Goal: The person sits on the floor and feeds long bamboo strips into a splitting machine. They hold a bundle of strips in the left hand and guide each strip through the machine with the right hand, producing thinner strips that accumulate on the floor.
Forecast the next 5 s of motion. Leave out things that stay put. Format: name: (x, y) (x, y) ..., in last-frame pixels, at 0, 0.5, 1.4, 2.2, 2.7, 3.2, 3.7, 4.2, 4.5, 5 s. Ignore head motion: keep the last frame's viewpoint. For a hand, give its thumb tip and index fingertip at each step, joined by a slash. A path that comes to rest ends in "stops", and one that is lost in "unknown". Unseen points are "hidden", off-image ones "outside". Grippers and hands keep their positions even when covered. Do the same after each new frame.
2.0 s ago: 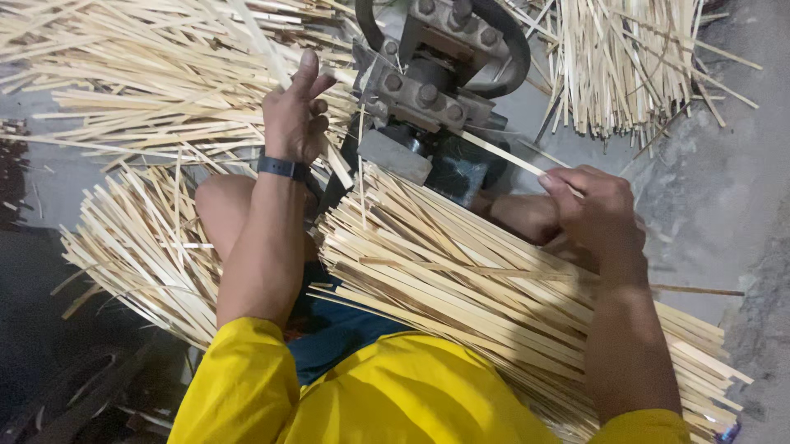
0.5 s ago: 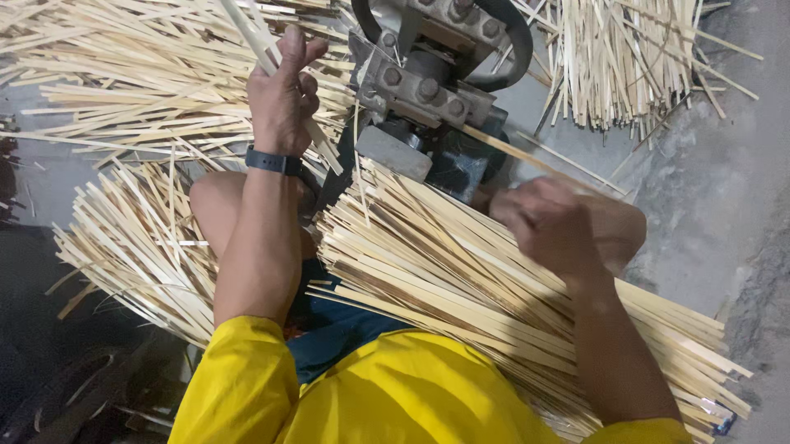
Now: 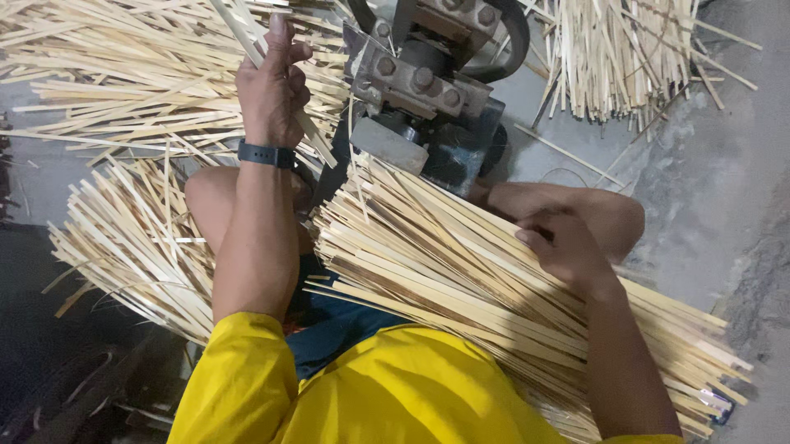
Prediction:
bundle of bamboo strips: (262, 64) (257, 59) (278, 66) (219, 63) (229, 80) (417, 150) (197, 94) (218, 59) (252, 57) (256, 48)
bamboo strip: hidden (611, 190) (332, 62) hidden hidden hidden hidden hidden hidden hidden
bamboo strip: hidden hidden hidden (577, 192) (629, 99) hidden hidden hidden hidden hidden
bamboo strip: hidden hidden hidden hidden hidden hidden (563, 248) (630, 196) (548, 155) (287, 29)
left hand: (273, 22)/(288, 37) (271, 20)/(289, 39) (296, 38)/(311, 46) (202, 21)/(237, 25) (228, 39)/(278, 57) (423, 181)/(462, 192) (176, 69)/(228, 89) (213, 13)/(243, 17) (278, 25)/(288, 32) (264, 4)/(291, 10)
right hand: (516, 234)/(521, 227) (639, 207)/(642, 203) (543, 204)/(545, 179) (647, 210)/(644, 207) (680, 196)/(669, 195) (634, 109)/(631, 62) (523, 240)/(528, 225) (621, 188)/(622, 190) (558, 159)/(558, 160) (521, 209)/(520, 203)

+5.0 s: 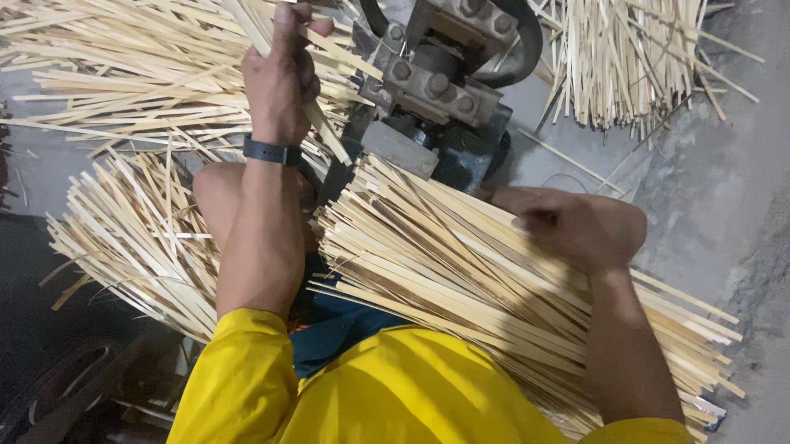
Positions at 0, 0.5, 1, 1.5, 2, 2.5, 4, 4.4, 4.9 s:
bundle of bamboo strips: (272, 52) (213, 55) (267, 56) (282, 43) (224, 45) (242, 56) (241, 49) (249, 49) (270, 47)
bamboo strip: hidden (613, 233) (538, 165) (320, 16) hidden hidden hidden hidden hidden
thin bamboo strip: hidden hidden hidden hidden (594, 248) (585, 240) (626, 208) hidden hidden
bamboo strip: hidden hidden hidden hidden hidden hidden hidden (627, 198) (499, 137)
left hand: (282, 10)/(307, 15) (181, 14)/(222, 21) (291, 13)/(295, 38) (299, 11)/(324, 14) (192, 6)/(223, 0) (220, 9)/(249, 9) (244, 9)/(265, 5) (265, 7)/(287, 18) (291, 12)/(307, 27)
right hand: (524, 217)/(523, 211) (583, 225)/(583, 211) (536, 171)/(540, 162) (520, 217)/(522, 209) (545, 228)/(540, 214) (557, 220)/(556, 218) (597, 193)/(599, 188) (578, 179)/(584, 171) (554, 166)/(555, 153)

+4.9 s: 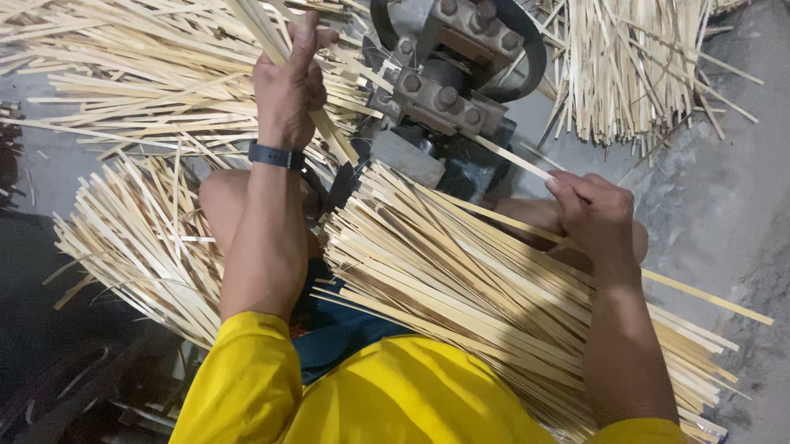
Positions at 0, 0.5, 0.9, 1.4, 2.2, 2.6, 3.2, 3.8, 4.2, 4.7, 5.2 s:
bundle of bamboo strips: (281, 59) (271, 52) (233, 60) (286, 56) (246, 68) (254, 62) (285, 64) (281, 66) (294, 62) (273, 63) (254, 64)
bamboo strip: (599, 257) (602, 246) (618, 219) (488, 144) (264, 44) hidden hidden hidden hidden hidden hidden
bamboo strip: hidden hidden hidden hidden (590, 242) (619, 222) (339, 63) hidden hidden hidden hidden
bamboo strip: hidden hidden hidden hidden hidden hidden hidden (625, 224) (498, 151) (284, 32) hidden
bamboo strip: hidden hidden hidden hidden hidden hidden hidden hidden hidden (596, 262) (607, 218)
left hand: (304, 27)/(317, 40) (251, 19)/(289, 16) (216, 17)/(257, 35) (293, 17)/(320, 25) (230, 18)/(262, 23) (247, 18)/(268, 43) (298, 24)/(314, 41) (299, 28)/(313, 45) (315, 28)/(331, 38) (275, 22)/(302, 29) (246, 17)/(276, 27)
right hand: (553, 179)/(554, 167) (573, 236)/(568, 230) (565, 197)/(572, 186) (552, 193)/(558, 177) (593, 246)/(595, 232) (595, 208)/(594, 209) (535, 238)/(535, 228) (607, 210)/(607, 208) (566, 185)/(568, 187) (544, 241)/(543, 232) (568, 189)/(568, 196)

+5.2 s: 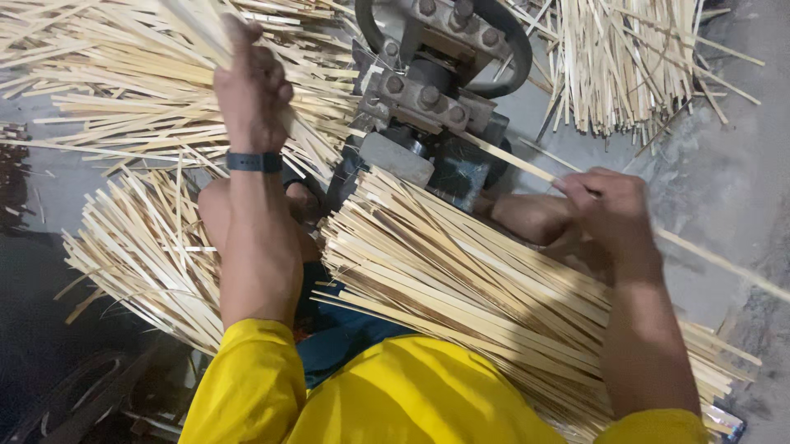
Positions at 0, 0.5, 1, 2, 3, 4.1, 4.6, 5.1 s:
bundle of bamboo strips: (241, 72) (274, 67) (239, 71) (272, 70) (234, 72) (205, 76) (231, 72) (251, 74)
bamboo strip: (605, 206) (479, 138) (248, 40) hidden hidden hidden hidden hidden
bamboo strip: hidden hidden (586, 259) (481, 141) hidden hidden hidden hidden
bamboo strip: hidden hidden (591, 256) (591, 256) (623, 211) hidden hidden hidden
bamboo strip: hidden hidden hidden hidden hidden (587, 254) (625, 225) (625, 214)
left hand: (229, 25)/(261, 34) (280, 26)/(308, 33) (223, 27)/(255, 31) (284, 28)/(306, 44) (216, 25)/(249, 28) (167, 27)/(202, 28) (211, 26)/(247, 36) (259, 32)/(285, 51)
right hand: (564, 179)/(564, 187) (543, 186)/(541, 185) (544, 235)/(543, 225) (537, 161)/(540, 158) (588, 192)/(594, 193) (535, 239)/(534, 229) (635, 225)/(620, 215) (571, 187)/(573, 191)

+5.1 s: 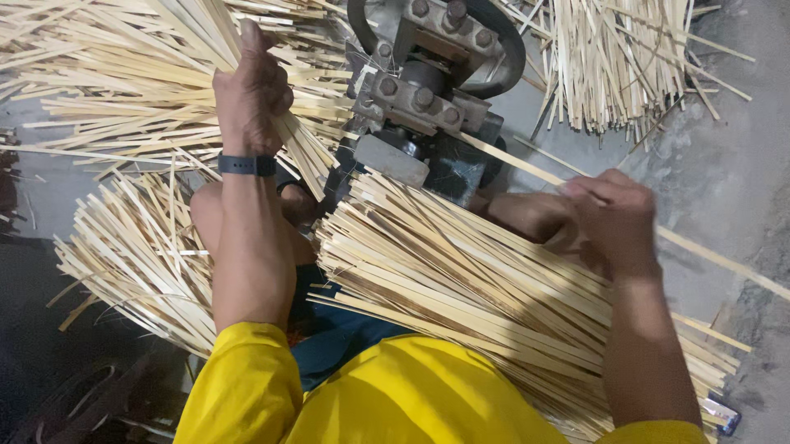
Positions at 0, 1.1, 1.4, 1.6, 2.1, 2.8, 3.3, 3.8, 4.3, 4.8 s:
bundle of bamboo strips: (241, 74) (221, 73) (214, 75) (214, 75) (256, 71) (261, 74) (273, 71) (262, 69) (227, 71) (273, 70)
bamboo strip: (617, 210) (238, 43) (220, 52) hidden hidden hidden hidden hidden hidden hidden
bamboo strip: hidden (577, 252) (579, 239) (612, 212) (488, 148) hidden hidden hidden hidden hidden
bamboo strip: hidden hidden (573, 266) (584, 271) (584, 271) (618, 221) (470, 141) (264, 45) hidden hidden
bamboo strip: hidden hidden hidden hidden hidden hidden hidden hidden (615, 209) (478, 142)
left hand: (247, 31)/(275, 50) (197, 23)/(229, 22) (182, 34)/(217, 31) (174, 24)/(212, 24) (277, 35)/(285, 43) (280, 37)/(290, 44) (294, 37)/(309, 57) (259, 28)/(284, 30) (215, 31)/(244, 36) (293, 37)/(315, 54)
right hand: (564, 184)/(565, 188) (548, 232)/(544, 219) (548, 222)/(546, 213) (572, 193)/(575, 183) (535, 173)/(536, 160) (569, 193)/(569, 186) (530, 170)/(531, 164) (503, 249)/(507, 245) (566, 193)/(571, 184) (546, 175)/(551, 166)

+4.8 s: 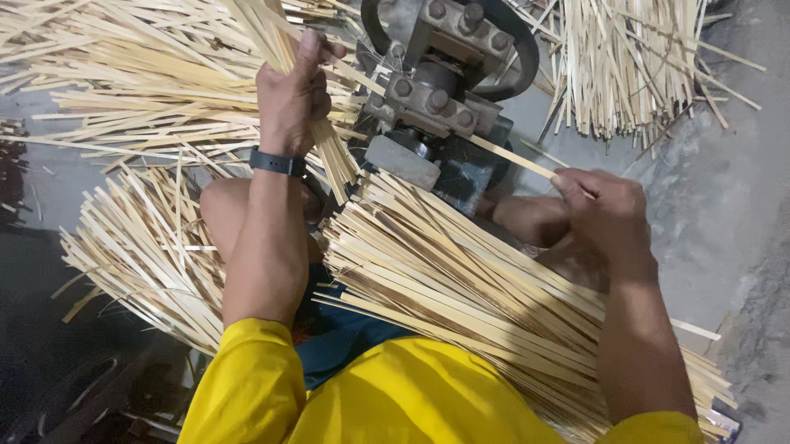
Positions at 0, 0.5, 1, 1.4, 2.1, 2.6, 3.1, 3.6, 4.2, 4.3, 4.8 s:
bundle of bamboo strips: (286, 68) (274, 70) (239, 68) (260, 66) (256, 67) (266, 67) (287, 67) (249, 68) (260, 80) (261, 81) (279, 86)
bamboo strip: (488, 146) (282, 39) hidden hidden hidden hidden hidden hidden hidden hidden hidden
bamboo strip: hidden (595, 268) (620, 213) (494, 149) hidden hidden hidden hidden hidden hidden hidden
bamboo strip: hidden hidden hidden hidden hidden (618, 212) (489, 144) hidden hidden hidden hidden
bamboo strip: hidden hidden hidden hidden hidden (584, 265) (584, 265) (629, 220) (630, 203) (627, 205) (491, 144)
left hand: (308, 35)/(328, 53) (283, 31)/(306, 41) (226, 28)/(251, 37) (285, 30)/(284, 39) (262, 26)/(281, 41) (290, 35)/(292, 39) (302, 29)/(322, 37) (231, 19)/(259, 22) (288, 40)/(282, 59) (291, 43)/(283, 60) (309, 56)/(301, 66)
right hand: (556, 180)/(561, 172) (531, 241)/(533, 234) (574, 191)/(576, 192) (562, 184)/(563, 178) (538, 245)/(534, 238) (575, 195)/(577, 195) (550, 196)/(560, 204) (602, 210)/(605, 208) (567, 183)/(573, 168) (558, 178)/(562, 162) (526, 217)/(530, 210)

